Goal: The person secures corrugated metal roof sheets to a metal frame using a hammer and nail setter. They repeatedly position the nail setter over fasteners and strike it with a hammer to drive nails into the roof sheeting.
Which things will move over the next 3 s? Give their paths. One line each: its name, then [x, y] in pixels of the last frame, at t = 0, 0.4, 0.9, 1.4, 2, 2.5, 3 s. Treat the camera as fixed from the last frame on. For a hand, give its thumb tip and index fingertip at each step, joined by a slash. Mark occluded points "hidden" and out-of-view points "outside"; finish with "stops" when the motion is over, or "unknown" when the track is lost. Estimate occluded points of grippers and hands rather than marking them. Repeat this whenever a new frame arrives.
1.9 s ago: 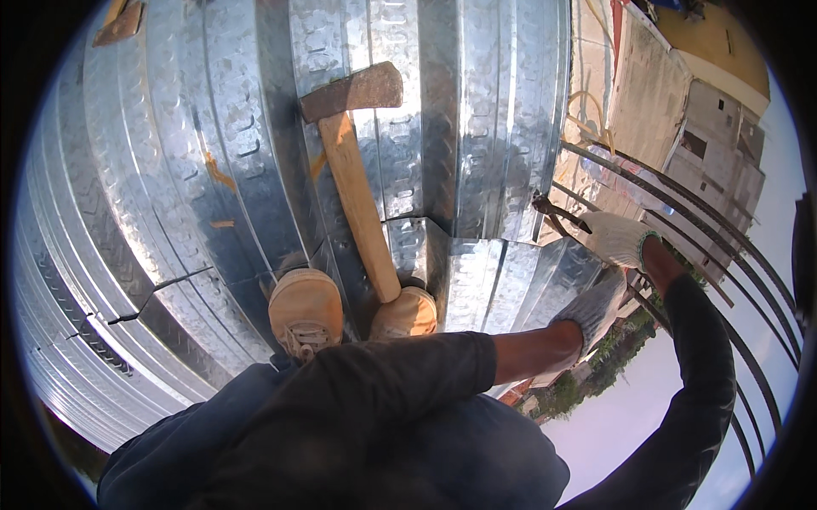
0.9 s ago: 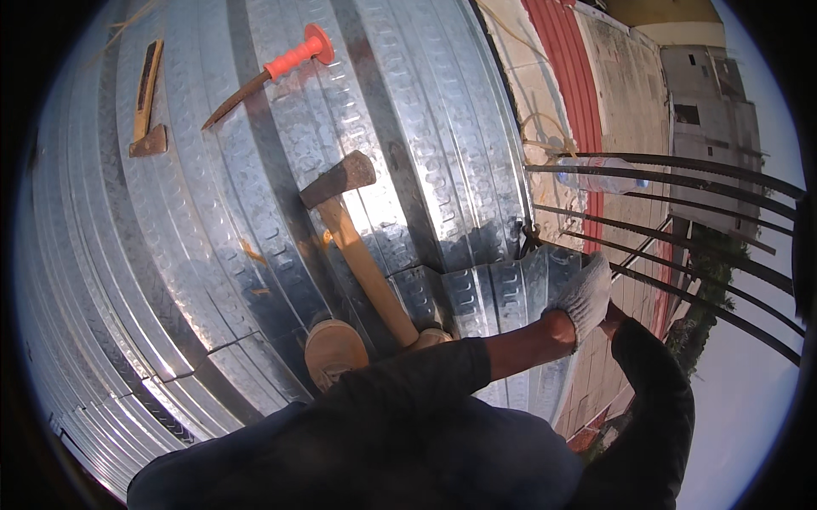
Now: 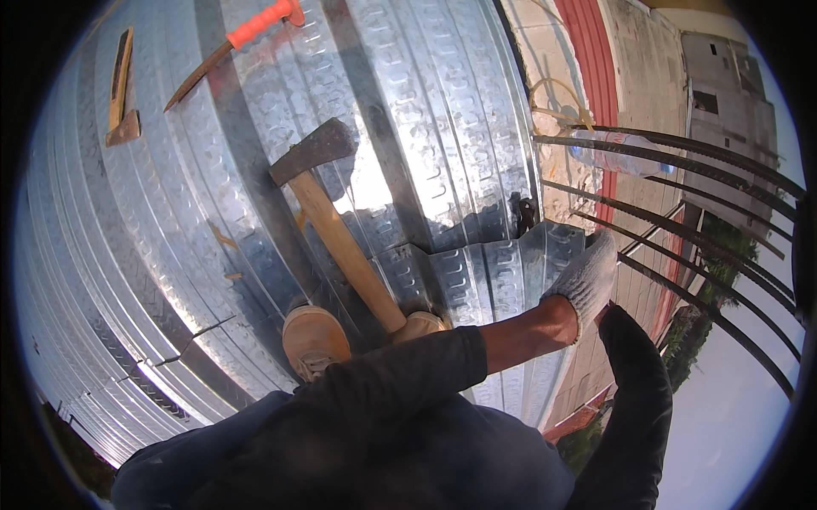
black steel pincers: [523, 214] [536, 216] [547, 212] [554, 218] [553, 223] [555, 222] [557, 209]
corrugated galvanized metal sheet: [498, 287] [502, 285] [505, 291] [506, 296] stops
left hand: [581, 282]/[583, 268] [586, 279]/[589, 263] [595, 292]/[608, 273] [610, 280]/[624, 271] [611, 283]/[629, 279] [601, 296]/[629, 280] [613, 323]/[621, 290]
right hand: [546, 289]/[551, 283] [576, 284]/[581, 276] [599, 286]/[604, 277] [597, 280]/[602, 269] [594, 272]/[598, 260] [575, 261]/[579, 254] [578, 228]/[590, 218]

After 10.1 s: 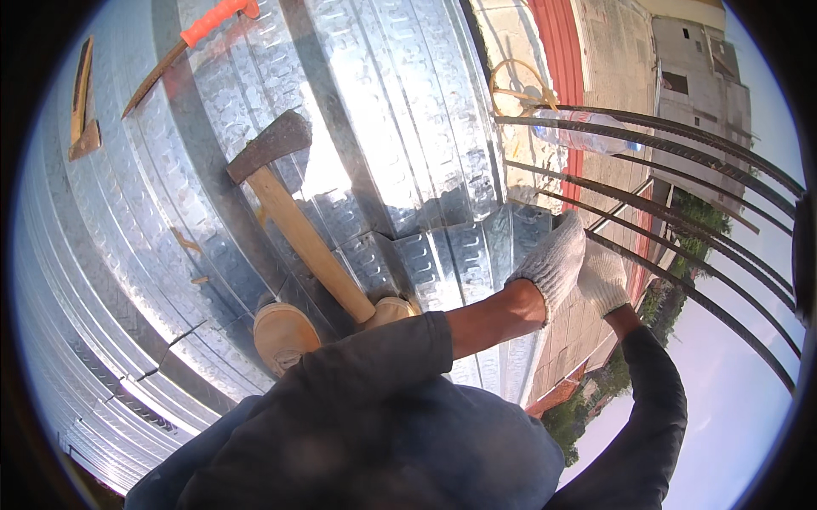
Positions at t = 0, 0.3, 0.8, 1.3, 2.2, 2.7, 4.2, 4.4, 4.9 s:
black steel pincers: hidden [567, 253] [545, 218] [538, 235] [329, 242] [309, 224] [342, 196] [345, 174] [346, 167]
chisel with orange grip: [186, 41] [186, 41] [186, 41] [186, 41] [186, 41] [179, 34] [187, 235] [174, 293] [200, 417]
large wooden-handled axe hammer: [296, 229] [296, 229] [296, 229] [296, 229] [296, 229] [296, 229] [309, 214] [317, 201] [317, 195]
corrugated galvanized metal sheet: [479, 274] [479, 323] [461, 327] [463, 329] [323, 326] stops
left hand: [554, 251]/[554, 237] [547, 242]/[540, 235] [524, 209]/[516, 207] [512, 216]/[517, 200] [130, 103]/[108, 59] [174, 41]/[172, 33] [206, 241]/[191, 237] [181, 285]/[174, 287] [195, 409]/[195, 416]
right hand: [570, 266]/[577, 256] [567, 270]/[571, 281] [539, 241]/[532, 250] [540, 252]/[540, 252] [355, 267]/[364, 245] [316, 270]/[337, 229] [333, 245]/[340, 218] [337, 228]/[346, 194] [341, 222]/[348, 188]

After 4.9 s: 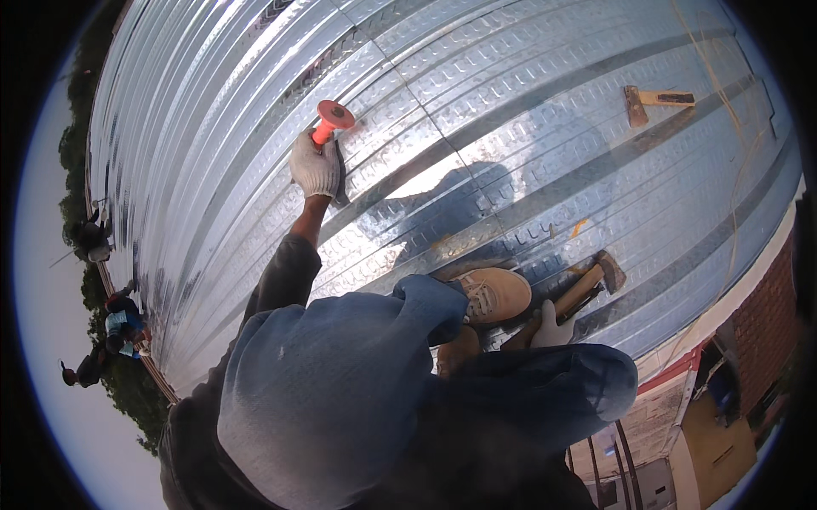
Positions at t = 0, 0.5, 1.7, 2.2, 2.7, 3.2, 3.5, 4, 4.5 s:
black steel pincers: [581, 303] [581, 307] [550, 353] [505, 334] [526, 328] [528, 327] [530, 324] [533, 334] [521, 346]
chisel with orange grip: [320, 138] [314, 131] [531, 124] [546, 143] [540, 147] stops
large wooden-handled axe hammer: [574, 295] [571, 305] [612, 289] stops
left hand: [332, 134]/[319, 130] [329, 126]/[315, 125] [532, 130]/[535, 115] [538, 168]/[546, 141] [512, 345]/[483, 354] [525, 350]/[501, 361] [522, 350]/[499, 359] [506, 341]/[525, 336] [514, 353]/[555, 345]
right hand: [548, 304]/[561, 300] [546, 310]/[551, 309] [553, 366]/[543, 361] [499, 350]/[488, 331] [531, 337]/[510, 332] [536, 324]/[508, 324] [546, 324]/[513, 316] [538, 339]/[525, 336] [523, 353]/[532, 357]

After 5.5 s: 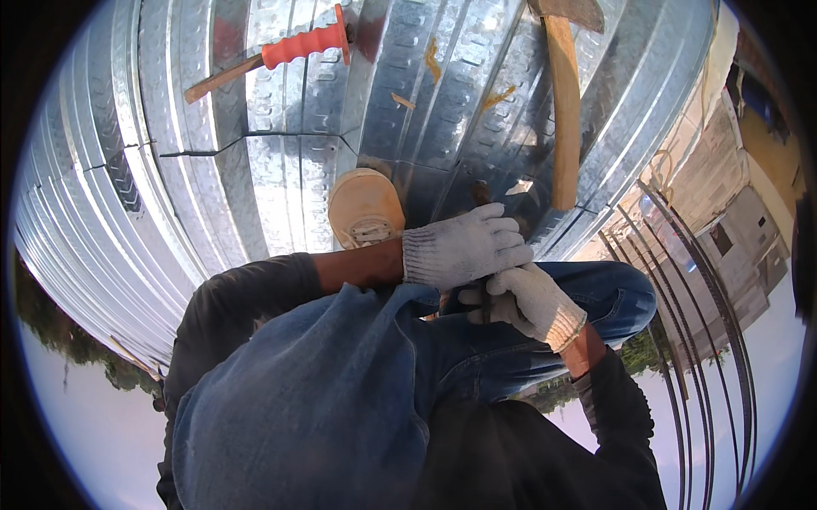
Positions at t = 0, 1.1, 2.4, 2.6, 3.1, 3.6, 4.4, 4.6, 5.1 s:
black steel pincers: [486, 280] [491, 251] [472, 244] [468, 237] [472, 195] [499, 196] [504, 199] [491, 204] [485, 202]
left hand: [494, 272]/[519, 260] [473, 251]/[502, 209] [469, 245]/[498, 213] [459, 243]/[486, 222] [457, 246]/[484, 232] [445, 250]/[451, 245] [443, 246]/[444, 243] stops
right hand: [491, 285]/[470, 268] [482, 228]/[475, 245] [476, 241]/[473, 246] [457, 249]/[456, 247] [470, 244]/[478, 238] [521, 225]/[526, 213] [502, 228]/[527, 242] [494, 232]/[507, 241] [491, 230]/[497, 224]

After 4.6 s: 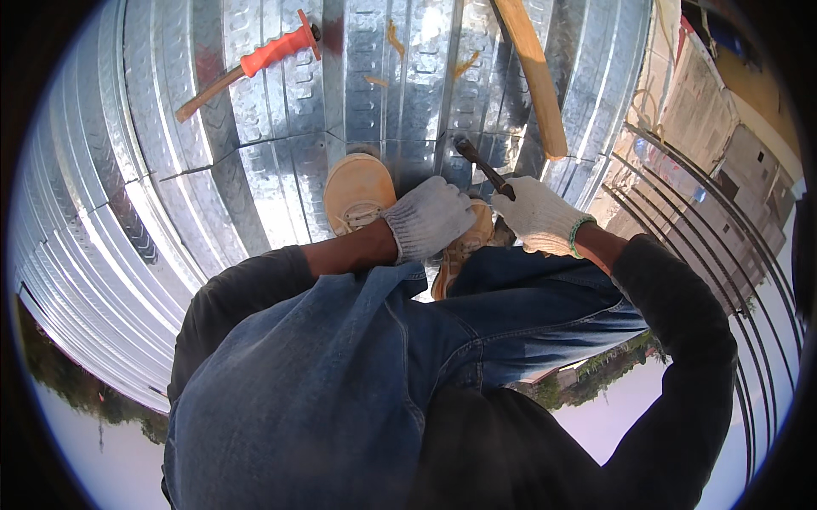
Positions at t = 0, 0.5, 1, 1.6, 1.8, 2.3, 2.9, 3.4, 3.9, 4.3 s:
black steel pincers: [489, 172] [484, 175] [478, 193] [649, 231] [638, 223] [620, 195] [608, 197] [594, 205] [592, 200] [590, 207]
chisel with orange grip: [248, 66] [248, 66] [248, 66] [248, 66] [248, 66] [269, 55] [256, 53] [118, 183] [135, 204] [135, 202]
left hand: [449, 227]/[449, 224] [450, 228]/[448, 225] [429, 249]/[418, 247] [423, 253]/[408, 238] [425, 254]/[411, 241] [328, 72]/[321, 19] [283, 51]/[271, 38] [131, 159]/[117, 163] [145, 188]/[133, 194] [147, 183]/[130, 188]
right hand: [498, 198]/[513, 207] [496, 201]/[501, 196] [474, 243]/[480, 243] [638, 257]/[636, 258] [635, 229]/[625, 237] [626, 197]/[619, 185] [610, 201]/[604, 182] [595, 210]/[595, 192] [585, 212]/[584, 198] [581, 213]/[581, 204]

